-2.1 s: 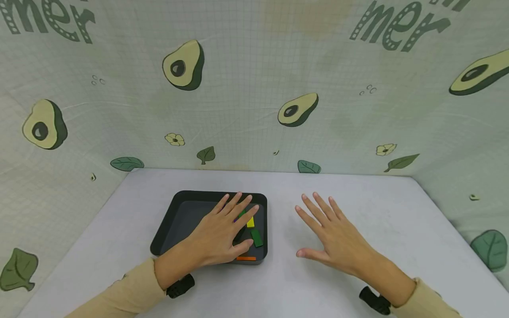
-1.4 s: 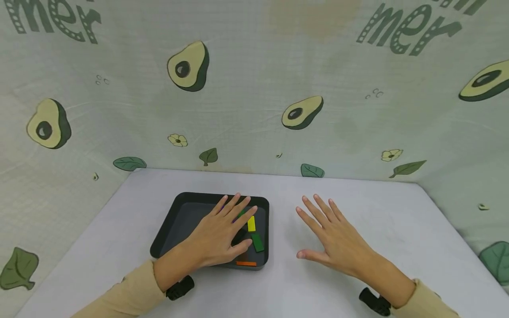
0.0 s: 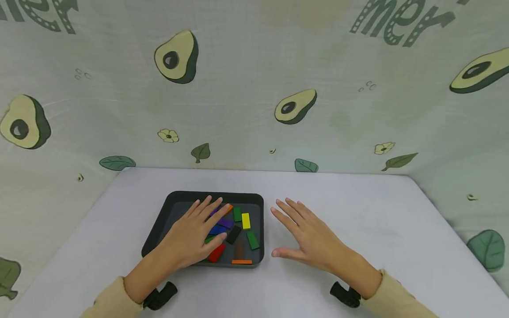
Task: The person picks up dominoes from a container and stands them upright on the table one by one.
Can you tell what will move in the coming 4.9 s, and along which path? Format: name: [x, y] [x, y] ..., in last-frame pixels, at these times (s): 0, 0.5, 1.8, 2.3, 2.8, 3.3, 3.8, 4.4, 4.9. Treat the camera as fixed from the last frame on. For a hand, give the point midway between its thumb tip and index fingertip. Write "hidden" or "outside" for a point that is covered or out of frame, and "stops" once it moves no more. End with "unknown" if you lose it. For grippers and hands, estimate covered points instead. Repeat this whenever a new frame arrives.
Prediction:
orange domino: [242, 261] [242, 261] [242, 261] [240, 259] [240, 262] [237, 262] [233, 261] [232, 258] [242, 233]
left hand: [227, 223] [214, 219] [148, 231] [148, 239] [146, 241] stops
right hand: [273, 233] [265, 236] [232, 265] [232, 269] [233, 271] [232, 270] [231, 268] [231, 265] [239, 234]

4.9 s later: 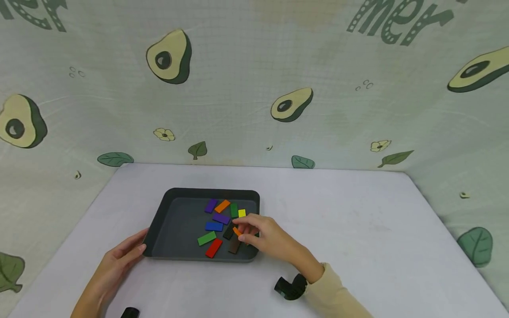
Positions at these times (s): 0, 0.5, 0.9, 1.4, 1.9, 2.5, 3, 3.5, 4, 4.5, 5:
orange domino: [238, 232] [251, 219] [261, 210] [271, 203] [276, 202] [277, 203] stops
right hand: [235, 234] [248, 224] [259, 214] [272, 204] [278, 204] [278, 206] [278, 206] [276, 207] [277, 207] [278, 207] [279, 203]

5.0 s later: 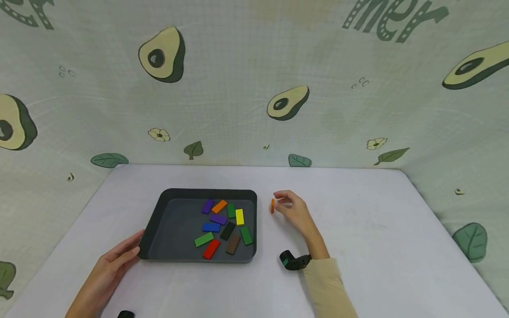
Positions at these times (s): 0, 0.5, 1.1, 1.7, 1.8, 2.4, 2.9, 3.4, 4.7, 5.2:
brown domino: [233, 244] [233, 244] [233, 244] [233, 244] [233, 244] [232, 247] [231, 246] [230, 245] [238, 221] [253, 208]
right hand: [277, 202] [273, 199] [250, 220] [232, 240] [230, 242] [229, 250] [232, 251] [231, 250] [235, 224] [252, 212]

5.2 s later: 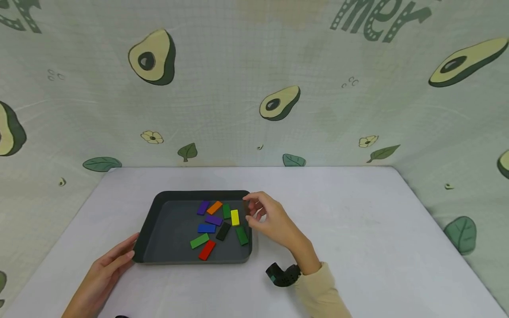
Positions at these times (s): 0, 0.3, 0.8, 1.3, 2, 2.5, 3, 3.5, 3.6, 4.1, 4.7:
brown domino: [247, 208] [256, 202] [273, 194] [282, 194] [283, 200] [283, 202] stops
right hand: [246, 212] [255, 205] [274, 197] [283, 197] [285, 202] [285, 204] stops

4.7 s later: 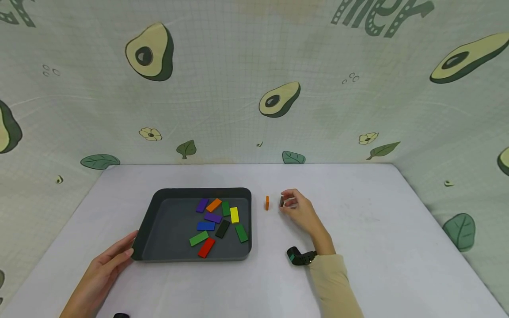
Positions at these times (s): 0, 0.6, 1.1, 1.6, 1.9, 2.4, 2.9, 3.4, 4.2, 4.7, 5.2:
purple domino: [213, 217] [213, 217] [213, 217] [213, 217] [213, 217] [213, 217] [213, 217] [208, 222] [211, 235] [212, 236] [217, 229]
right hand: [283, 203] [284, 200] [280, 195] [255, 201] [234, 216] [214, 228] [209, 228] [209, 234] [211, 242] [211, 240] [214, 233]

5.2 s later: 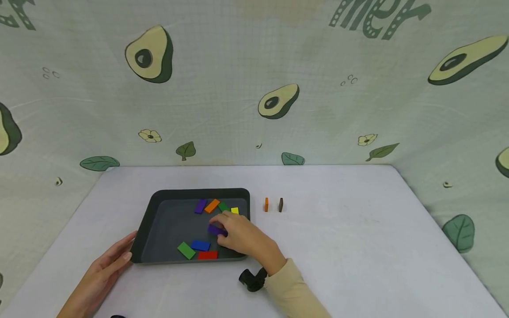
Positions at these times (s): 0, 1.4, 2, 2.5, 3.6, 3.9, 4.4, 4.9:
purple domino: [216, 231] [258, 197] [284, 189] [293, 192] [296, 202] stops
right hand: [214, 235] [258, 201] [285, 192] [296, 195] [299, 204] stops

